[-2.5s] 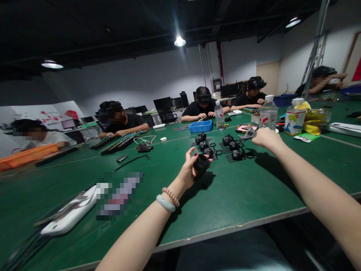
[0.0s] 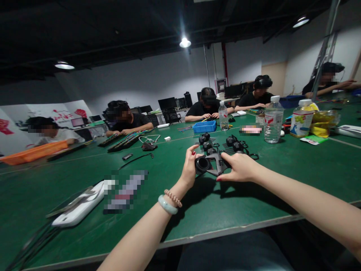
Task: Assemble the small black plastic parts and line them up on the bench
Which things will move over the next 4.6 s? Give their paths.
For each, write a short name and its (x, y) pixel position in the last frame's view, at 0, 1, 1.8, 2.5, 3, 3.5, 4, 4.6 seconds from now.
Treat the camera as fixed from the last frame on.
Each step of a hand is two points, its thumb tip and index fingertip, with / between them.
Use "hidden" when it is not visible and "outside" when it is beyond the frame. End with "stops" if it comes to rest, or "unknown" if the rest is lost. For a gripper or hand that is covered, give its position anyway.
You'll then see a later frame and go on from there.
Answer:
small black plastic part: (202, 165) (202, 164) (201, 164) (205, 174) (204, 170) (203, 169) (201, 168) (200, 166)
left hand: (196, 152)/(199, 147) (195, 153)/(193, 144) (195, 159)/(191, 144) (214, 187)/(204, 158) (204, 170)/(202, 151) (196, 157)/(202, 149) (193, 156)/(197, 147) (190, 155)/(196, 147)

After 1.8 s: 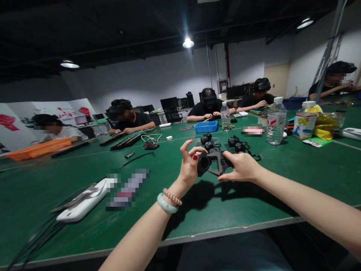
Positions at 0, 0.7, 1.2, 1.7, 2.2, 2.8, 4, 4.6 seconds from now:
small black plastic part: (204, 163) (207, 173) (206, 169) (205, 168) (203, 167) (202, 164) stops
left hand: (198, 158)/(194, 143) (216, 186)/(206, 157) (207, 169)/(204, 150) (199, 156)/(204, 148) (195, 155)/(200, 147) (193, 154)/(198, 146) stops

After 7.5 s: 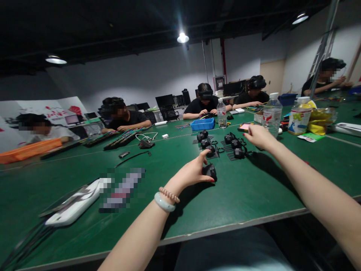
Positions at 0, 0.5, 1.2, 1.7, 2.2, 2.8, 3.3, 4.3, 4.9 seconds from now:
left hand: (214, 183)/(211, 152) (212, 173)/(210, 160) (211, 173)/(210, 160) (212, 174)/(209, 161) (211, 174)/(209, 159) (212, 173)/(209, 159) (211, 174)/(209, 159) (211, 176)/(207, 162) (212, 177)/(206, 162)
right hand: (247, 139)/(252, 139) (217, 175)/(214, 167) (215, 175)/(213, 167) (217, 177)/(212, 170) (215, 175)/(213, 168) (212, 173)/(211, 168) (212, 173)/(211, 167) (213, 172)/(212, 168) (215, 175)/(212, 169)

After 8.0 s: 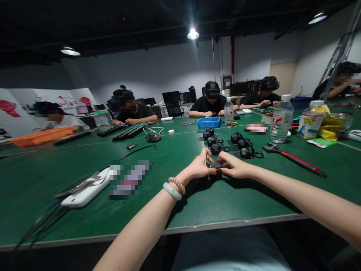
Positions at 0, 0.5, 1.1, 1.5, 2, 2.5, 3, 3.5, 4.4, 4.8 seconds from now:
small black plastic part: (215, 166) (215, 166) (214, 166) (214, 166) (214, 165) (208, 167) (202, 162) (198, 155) (198, 154) (198, 149)
left hand: (218, 172)/(213, 158) (217, 172)/(212, 157) (217, 171)/(212, 158) (217, 172)/(211, 158) (216, 172)/(211, 157) (211, 170)/(206, 156) (204, 162)/(199, 152) (201, 156)/(195, 145) (211, 168)/(204, 162) (207, 159)/(200, 154)

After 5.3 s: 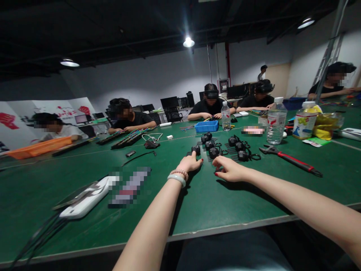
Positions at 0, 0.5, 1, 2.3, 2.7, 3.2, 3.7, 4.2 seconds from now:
left hand: (204, 159)/(196, 155) (202, 158)/(195, 152) (202, 158)/(194, 152) (204, 154)/(197, 150) (215, 157)/(213, 147) (216, 157)/(214, 146) (216, 157)/(212, 147) (215, 156)/(212, 149)
right hand: (218, 175)/(214, 168) (218, 175)/(214, 168) (218, 175)/(214, 168) (223, 157)/(221, 150) (225, 152)/(222, 143) unknown

